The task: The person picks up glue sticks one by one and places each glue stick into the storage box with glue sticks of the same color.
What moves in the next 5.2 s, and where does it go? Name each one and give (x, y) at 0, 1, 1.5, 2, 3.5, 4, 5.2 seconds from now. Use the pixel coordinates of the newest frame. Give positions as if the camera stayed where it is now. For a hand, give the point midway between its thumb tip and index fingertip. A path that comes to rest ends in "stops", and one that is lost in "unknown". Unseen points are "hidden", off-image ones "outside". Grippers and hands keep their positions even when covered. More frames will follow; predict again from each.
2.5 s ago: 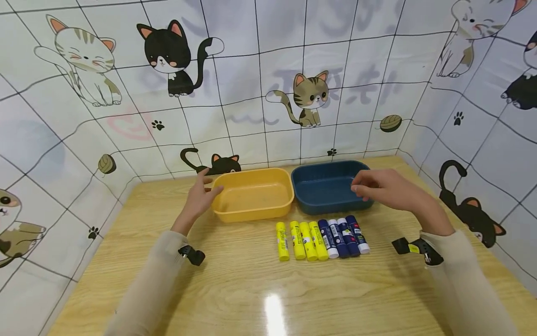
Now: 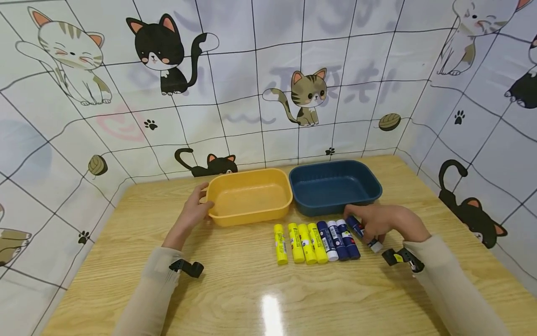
dark blue glue stick: (365, 234) (358, 206) (353, 190) (353, 174) (358, 184) (360, 189) (362, 191)
right hand: (357, 234) (352, 203) (350, 186) (349, 169) (354, 175) (353, 177) (357, 180)

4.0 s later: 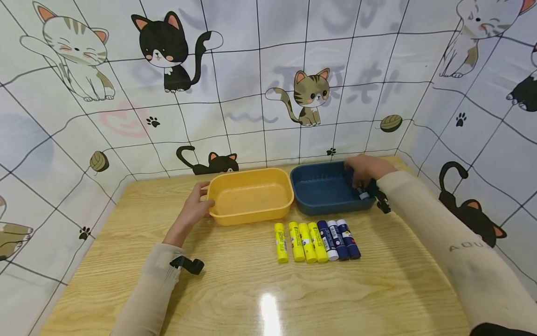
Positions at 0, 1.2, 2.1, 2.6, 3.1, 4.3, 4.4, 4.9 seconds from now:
right hand: (354, 178) (358, 180) (345, 195) (345, 224) (343, 229) (345, 235) stops

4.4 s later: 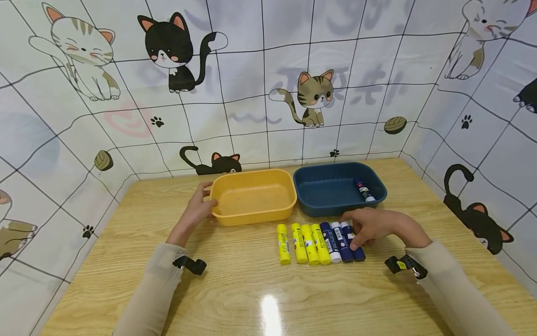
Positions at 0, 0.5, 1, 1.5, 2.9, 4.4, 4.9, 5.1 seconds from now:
dark blue glue stick: (352, 241) (354, 241) (355, 240) (356, 236) (356, 220) (350, 176) (348, 167) (351, 170)
right hand: (348, 237) (350, 237) (353, 238) (353, 235) (348, 218) (346, 173) (345, 164) (349, 166)

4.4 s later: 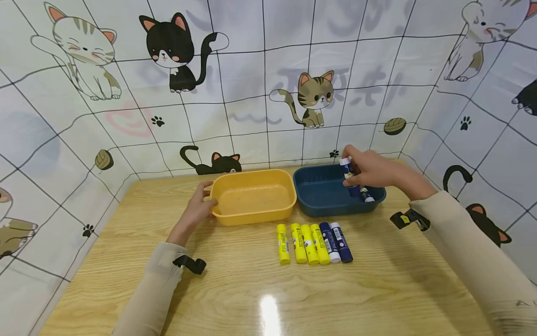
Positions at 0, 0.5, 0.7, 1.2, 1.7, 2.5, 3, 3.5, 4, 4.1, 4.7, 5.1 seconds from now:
dark blue glue stick: (350, 176) (348, 167) (351, 170) (353, 179) (350, 182) (354, 188) stops
right hand: (346, 173) (345, 164) (349, 167) (351, 175) (348, 177) (352, 181) (353, 184) (352, 182) (353, 176) (352, 175) (347, 185) (342, 207)

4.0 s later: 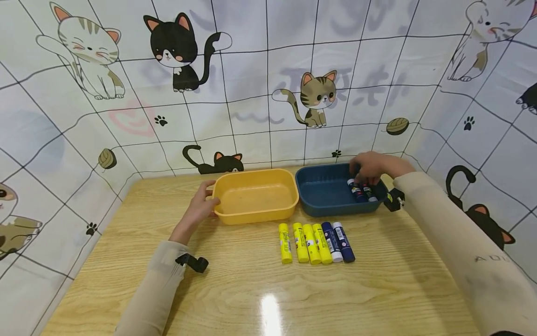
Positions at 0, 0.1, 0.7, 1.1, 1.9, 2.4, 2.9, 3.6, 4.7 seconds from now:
right hand: (356, 176) (355, 175) (349, 185) (344, 206) (341, 233) (339, 238) (339, 239) (344, 242) (341, 234)

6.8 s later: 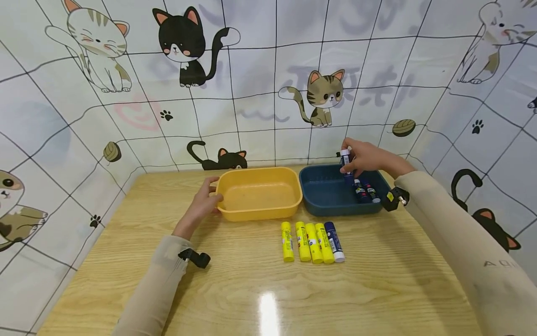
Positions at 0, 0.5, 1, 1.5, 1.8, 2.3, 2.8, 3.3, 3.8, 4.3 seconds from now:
dark blue glue stick: (347, 165) (350, 174) (350, 179) (351, 180) (351, 183) (352, 189) (352, 191) (352, 191) (353, 191) hidden
right hand: (344, 163) (348, 173) (348, 177) (349, 177) (349, 179) (351, 184) (351, 186) (350, 182) (349, 178) (340, 198)

